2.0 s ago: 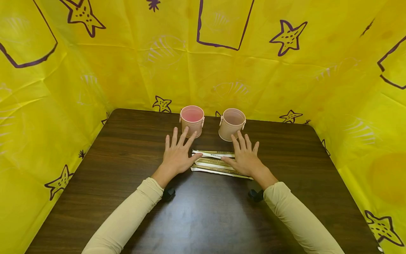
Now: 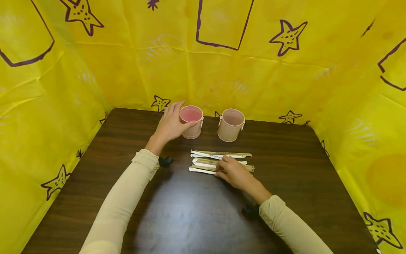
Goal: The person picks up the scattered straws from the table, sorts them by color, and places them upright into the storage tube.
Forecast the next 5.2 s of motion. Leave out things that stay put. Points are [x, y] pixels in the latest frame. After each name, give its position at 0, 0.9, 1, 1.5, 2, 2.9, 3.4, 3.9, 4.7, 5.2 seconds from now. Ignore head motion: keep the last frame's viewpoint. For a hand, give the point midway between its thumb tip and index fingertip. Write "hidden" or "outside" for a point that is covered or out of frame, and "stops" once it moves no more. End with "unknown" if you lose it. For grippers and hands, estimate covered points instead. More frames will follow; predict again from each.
white paper-wrapped straw: [218, 173] [218, 174] [218, 173] [220, 166] [226, 148] [231, 105] [220, 99] [204, 106] [202, 115] [202, 115]
right hand: [214, 175] [213, 176] [213, 176] [214, 167] [221, 150] [226, 105] [217, 100] [201, 105] [206, 115] [211, 147]

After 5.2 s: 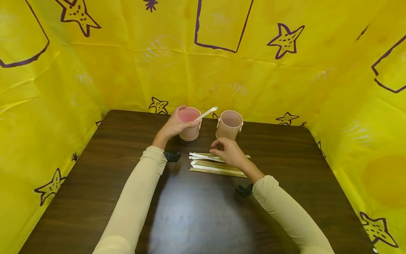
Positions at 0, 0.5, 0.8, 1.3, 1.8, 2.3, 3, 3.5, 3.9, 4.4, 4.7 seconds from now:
white paper-wrapped straw: [216, 159] [216, 159] [216, 158] [217, 158] [222, 147] [231, 123] [226, 107] [213, 111] [206, 113] [204, 117] [200, 119]
right hand: [209, 149] [211, 160] [210, 160] [213, 160] [218, 148] [229, 122] [226, 105] [210, 110] [202, 112] [200, 116] [202, 120]

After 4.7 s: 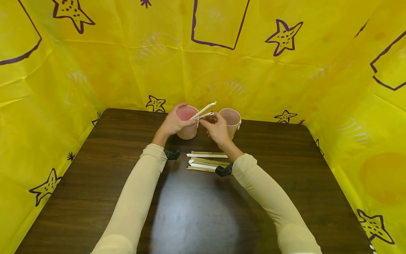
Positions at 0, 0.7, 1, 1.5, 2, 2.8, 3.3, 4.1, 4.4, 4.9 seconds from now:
white paper-wrapped straw: [214, 155] [214, 155] [214, 155] [213, 156] [214, 156] [221, 136] [227, 125] [228, 104] [216, 105] [205, 109]
right hand: [200, 118] [209, 146] [208, 153] [206, 158] [206, 157] [216, 134] [222, 120] [228, 100] [216, 102] [203, 106]

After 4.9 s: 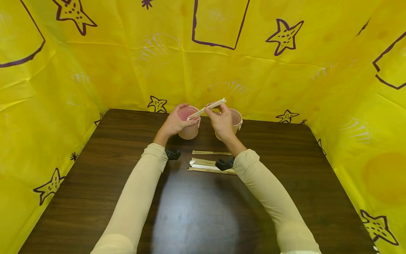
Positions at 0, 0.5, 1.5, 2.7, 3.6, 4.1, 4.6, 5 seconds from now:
white paper-wrapped straw: [216, 168] [216, 168] [216, 168] [216, 168] [222, 133] [232, 115] [219, 115] [209, 114]
right hand: [204, 106] [203, 108] [210, 147] [213, 169] [219, 133] [226, 113] [213, 114] [204, 113]

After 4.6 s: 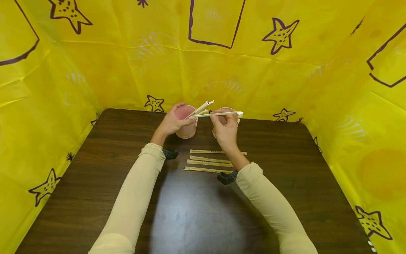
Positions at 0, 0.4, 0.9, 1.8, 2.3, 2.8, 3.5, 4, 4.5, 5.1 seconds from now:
white paper-wrapped straw: [216, 114] [206, 113] [200, 112] [197, 116] stops
left hand: [187, 112] [187, 112] [187, 111] [186, 112] [185, 110] [191, 104] [240, 117] [233, 112] [230, 113] [230, 114]
right hand: [210, 113] [201, 112] [194, 112] [201, 135] [212, 168] stops

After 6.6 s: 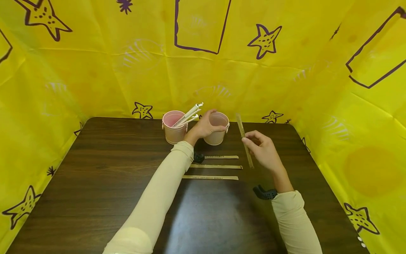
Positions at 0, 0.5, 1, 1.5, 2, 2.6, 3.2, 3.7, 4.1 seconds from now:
brown paper-wrapped straw: [245, 141] [257, 113] [245, 109] [235, 115] [230, 123] [222, 127] stops
brown paper-wrapped straw: [213, 167] [213, 167] [213, 167] [213, 167] [213, 167] [213, 167] [213, 166] [218, 168] [223, 169]
right hand: [241, 140] [256, 110] [244, 108] [232, 115] [232, 118] [219, 150] [206, 167] [212, 170] [218, 170]

